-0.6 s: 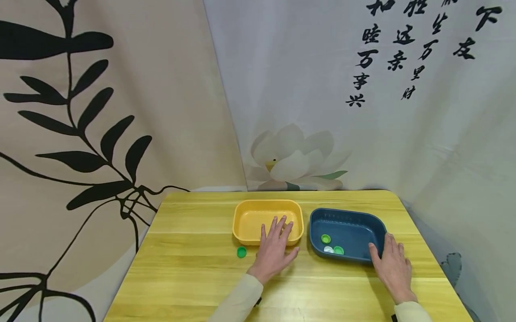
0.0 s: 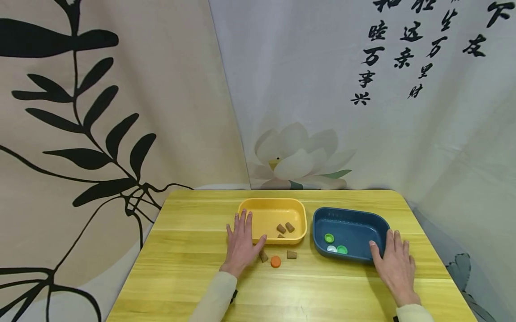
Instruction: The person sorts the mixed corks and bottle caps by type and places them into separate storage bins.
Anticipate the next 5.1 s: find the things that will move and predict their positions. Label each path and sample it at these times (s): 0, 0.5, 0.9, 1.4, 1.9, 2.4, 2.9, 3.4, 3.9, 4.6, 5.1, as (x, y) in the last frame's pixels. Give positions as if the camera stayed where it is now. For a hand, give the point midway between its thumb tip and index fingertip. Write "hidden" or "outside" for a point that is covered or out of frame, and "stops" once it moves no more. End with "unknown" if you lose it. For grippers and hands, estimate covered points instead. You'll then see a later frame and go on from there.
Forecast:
brown cork: (292, 255) (292, 255) (292, 255) (292, 255) (292, 255) (288, 264) (288, 266) (290, 255) (290, 237) (288, 214) (290, 219)
left hand: (253, 223) (239, 224) stops
right hand: (376, 235) (335, 240) (303, 254) (285, 260) (283, 257) (285, 266) (286, 267) (286, 256) (285, 237) (283, 216) (284, 217)

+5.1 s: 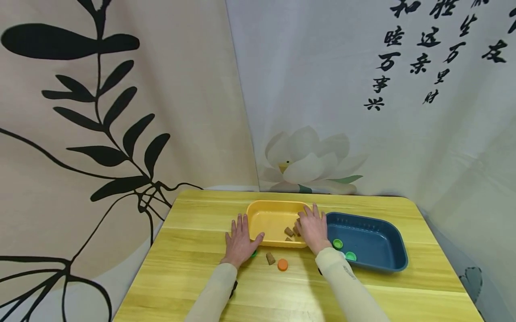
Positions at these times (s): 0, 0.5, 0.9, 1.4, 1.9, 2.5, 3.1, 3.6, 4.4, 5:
brown cork: (270, 259) (270, 259) (270, 259) (270, 259) (270, 259) (270, 259) (273, 262) (279, 269) (287, 251) (282, 234)
right hand: (292, 220) (295, 227) (295, 244) (292, 248) (269, 263) (263, 258) (268, 263) (274, 269) (281, 251) (277, 235)

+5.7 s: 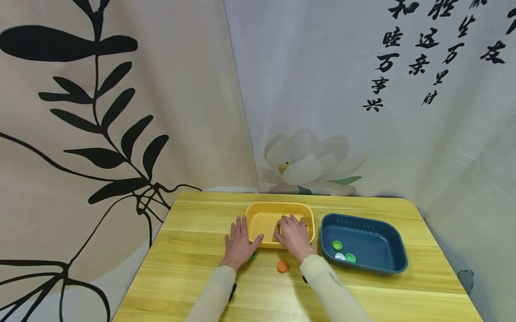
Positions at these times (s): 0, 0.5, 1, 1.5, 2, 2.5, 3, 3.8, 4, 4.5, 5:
orange bottle cap: (282, 267) (282, 267) (282, 267) (282, 267) (282, 267) (284, 272) (287, 278) (288, 277) (289, 277) (304, 270) (330, 258)
right hand: (272, 231) (272, 227) (273, 239) (273, 260) (270, 269) (270, 274) (274, 276) (281, 276) (283, 276) (298, 270) (323, 258)

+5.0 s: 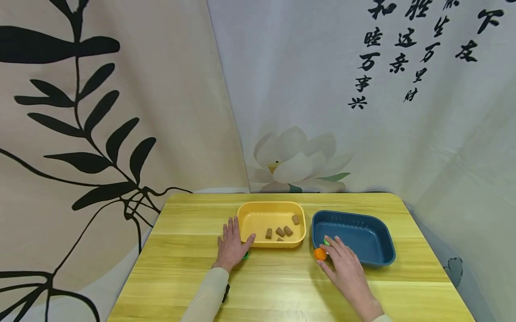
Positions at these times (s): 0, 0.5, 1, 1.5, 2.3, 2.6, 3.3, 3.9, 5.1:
orange bottle cap: (320, 254) (338, 241) (342, 237) (343, 235) (339, 239) stops
dark green bottle cap: (246, 255) (246, 255) (246, 255) (246, 255) (246, 255) (246, 255) (246, 255) (244, 256) (297, 251)
right hand: (314, 254) (332, 243) (336, 239) (337, 236) (354, 233) (367, 234) (373, 235) stops

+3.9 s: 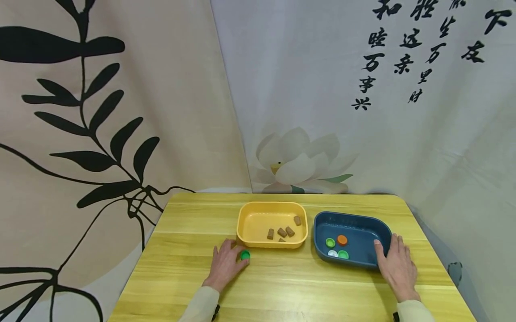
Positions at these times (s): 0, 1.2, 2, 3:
dark green bottle cap: (245, 256) (299, 252) (329, 235) (326, 230)
left hand: (242, 255) (296, 252) (325, 235) (310, 231)

